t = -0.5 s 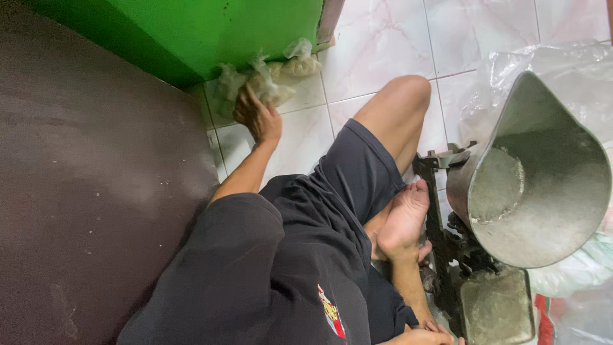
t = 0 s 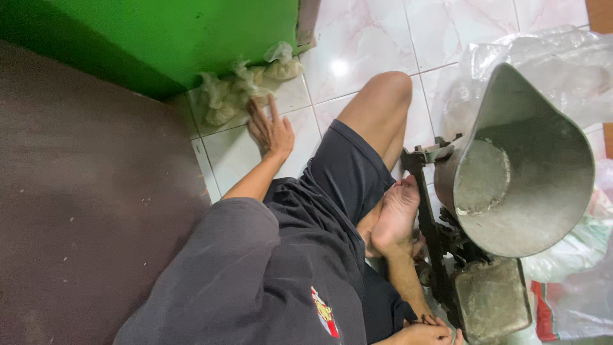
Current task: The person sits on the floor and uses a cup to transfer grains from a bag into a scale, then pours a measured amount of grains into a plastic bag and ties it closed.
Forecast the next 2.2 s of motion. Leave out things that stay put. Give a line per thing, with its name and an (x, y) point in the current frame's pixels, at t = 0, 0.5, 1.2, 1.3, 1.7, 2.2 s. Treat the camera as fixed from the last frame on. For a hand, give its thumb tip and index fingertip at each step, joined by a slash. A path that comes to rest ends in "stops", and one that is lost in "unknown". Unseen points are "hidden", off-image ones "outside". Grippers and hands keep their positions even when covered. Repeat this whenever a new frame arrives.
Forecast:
left hand: (284, 120)/(270, 96) (299, 155)/(292, 129) (223, 195)/(214, 208) (205, 171)/(203, 181) (254, 165)/(250, 167) (255, 163)/(250, 167)
right hand: (376, 191)/(380, 177) (362, 181)/(361, 172) (407, 262)/(425, 262) (423, 261)/(432, 264) (438, 267)/(435, 267) (490, 240)/(505, 255)

